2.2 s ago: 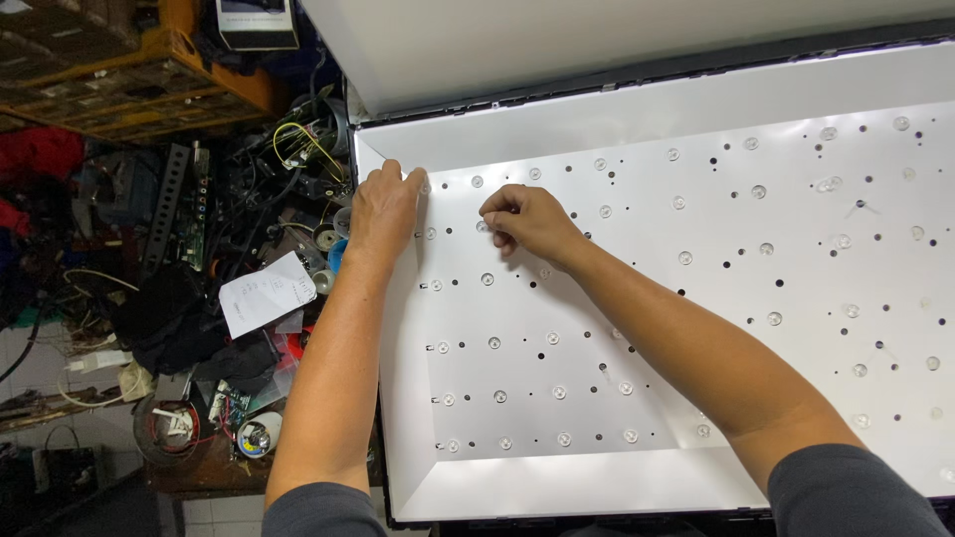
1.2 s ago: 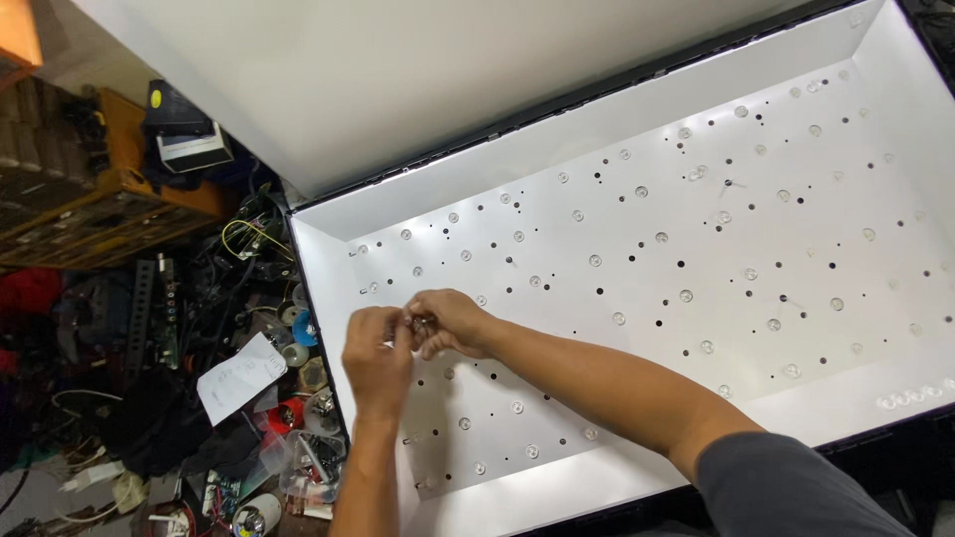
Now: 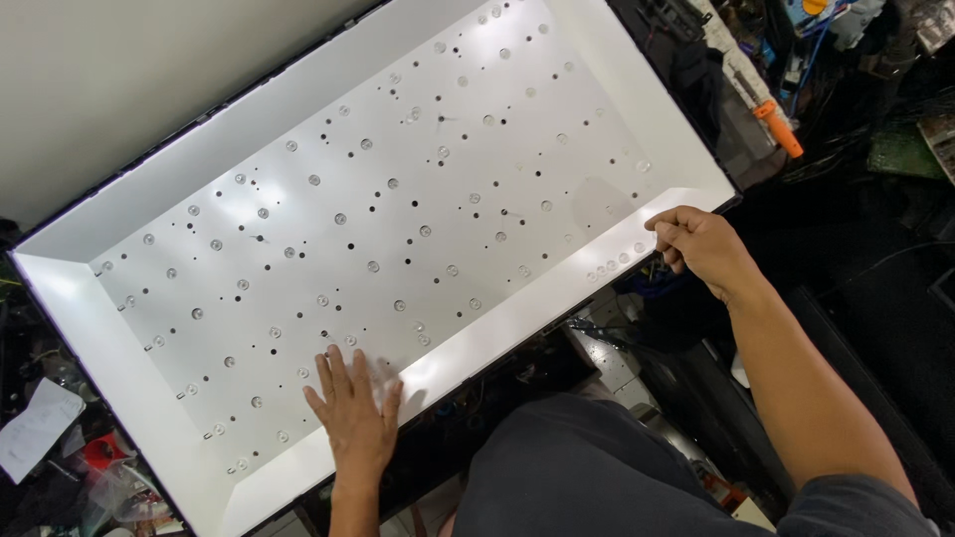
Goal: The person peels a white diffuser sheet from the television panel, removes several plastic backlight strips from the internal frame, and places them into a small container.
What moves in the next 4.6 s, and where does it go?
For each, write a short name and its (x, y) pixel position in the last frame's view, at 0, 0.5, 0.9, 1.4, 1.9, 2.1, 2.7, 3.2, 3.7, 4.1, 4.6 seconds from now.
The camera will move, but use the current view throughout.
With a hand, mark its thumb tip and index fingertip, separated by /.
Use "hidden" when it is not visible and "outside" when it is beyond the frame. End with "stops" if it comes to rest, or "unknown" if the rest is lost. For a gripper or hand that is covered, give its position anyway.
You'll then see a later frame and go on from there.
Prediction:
left hand: (396, 390)/(357, 357) (483, 387)/(461, 359) (570, 338)/(547, 314) (612, 275)/(590, 272) (635, 253)/(627, 247) (626, 251)/(621, 248) (629, 263)/(615, 264) (629, 265)/(610, 270) (613, 271)/(590, 284) (577, 283)/(563, 281) (584, 283)/(572, 276)
right hand: (664, 234)/(648, 239) (747, 204)/(738, 210) (678, 207)/(683, 211) (644, 225)/(654, 230) (639, 229)/(649, 218) (642, 216)/(651, 210) (622, 230)/(632, 215) (621, 232)/(628, 221) (626, 226)/(630, 221) (657, 245)/(662, 240) (647, 206)/(642, 202)

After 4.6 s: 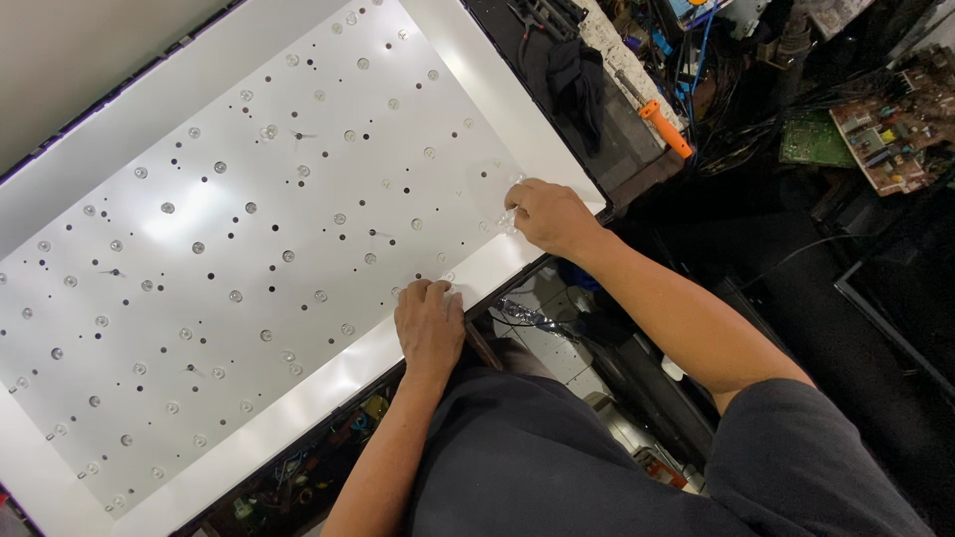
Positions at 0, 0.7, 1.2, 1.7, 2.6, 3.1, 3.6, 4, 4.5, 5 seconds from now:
handful of small clear plastic lenses: hidden (443, 280) (414, 308) (405, 312) (427, 302) (422, 304) (411, 310) hidden hidden hidden
left hand: (457, 302)/(447, 295) (437, 315)/(421, 280) (414, 337)/(398, 297) (410, 336)/(394, 304) (436, 324)/(413, 307) (429, 320)/(419, 305) (413, 317)/(408, 301) (292, 368)/(283, 358) (287, 368)/(293, 357) (327, 362)/(335, 354)
right hand: (517, 219)/(516, 214) (458, 271)/(466, 261) (426, 317)/(427, 303) (425, 319)/(423, 309) (447, 302)/(443, 296) (442, 312)/(434, 301) (426, 322)/(423, 303) (423, 316)/(424, 310) (416, 340)/(430, 323) (416, 348)/(434, 326)

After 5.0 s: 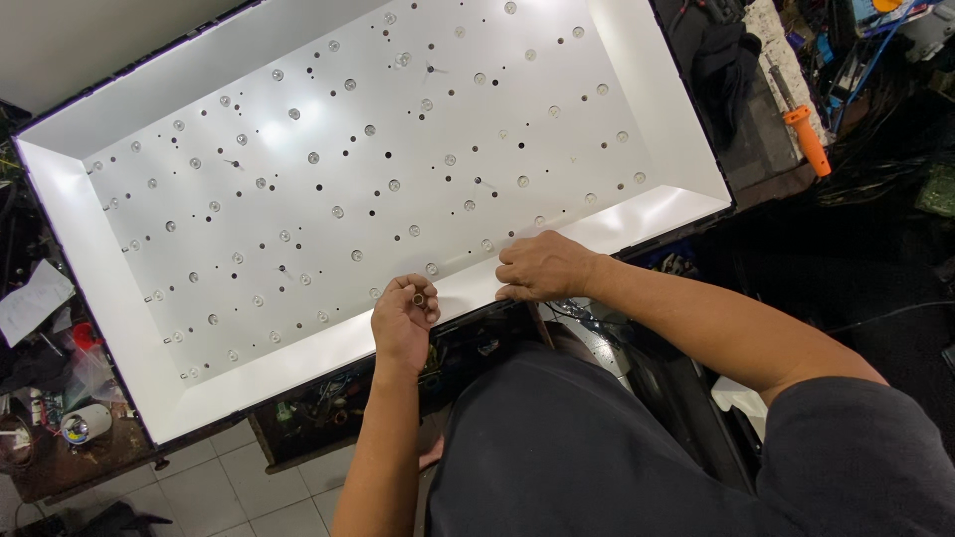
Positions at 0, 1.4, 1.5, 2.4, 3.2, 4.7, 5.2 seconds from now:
left hand: (412, 294)/(421, 289) (472, 291)/(480, 290) (475, 289)/(483, 288) (430, 155)/(422, 143) (428, 115)/(423, 115) (517, 311)/(505, 285) (521, 307)/(503, 282)
right hand: (498, 303)/(518, 286) (500, 289)/(517, 275) (496, 273)/(519, 263) (533, 234)/(530, 222) (540, 222)/(537, 239) (741, 209)/(735, 202) (735, 215)/(723, 213)

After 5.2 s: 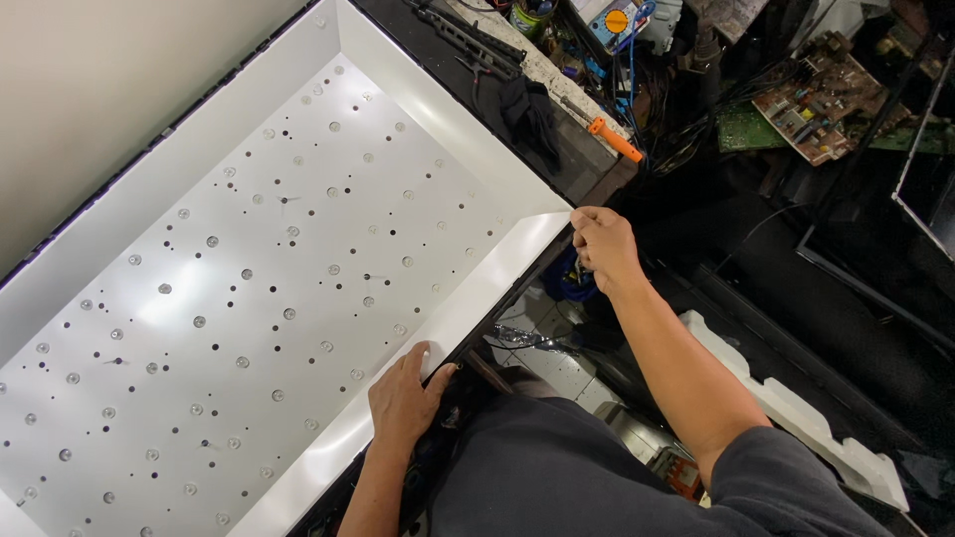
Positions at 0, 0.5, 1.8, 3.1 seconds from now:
white perforated reflector sheet: (251, 319) (252, 320) (252, 324) (277, 315)
left hand: (450, 371)/(427, 355) (456, 373)/(426, 352) (387, 337)/(378, 360) (258, 521)/(266, 524)
right hand: (577, 222)/(570, 223) (548, 215)/(560, 232) (526, 181)/(538, 193) (423, 334)/(429, 335)

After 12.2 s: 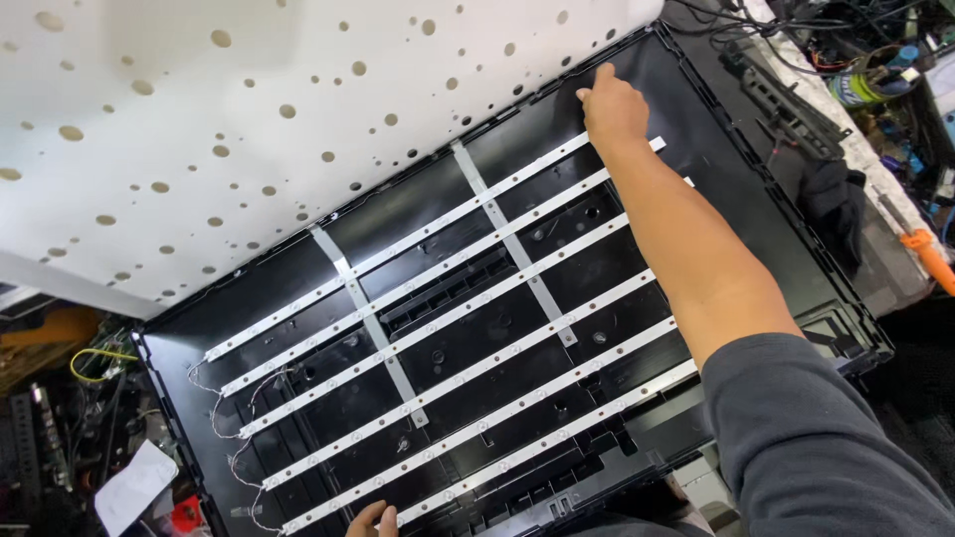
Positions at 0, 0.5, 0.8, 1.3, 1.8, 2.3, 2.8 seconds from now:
right hand: (584, 98)/(606, 100) (636, 101)/(630, 105) (594, 112)/(609, 115) (604, 261)/(605, 252) (569, 495)/(567, 530) (563, 525)/outside outside

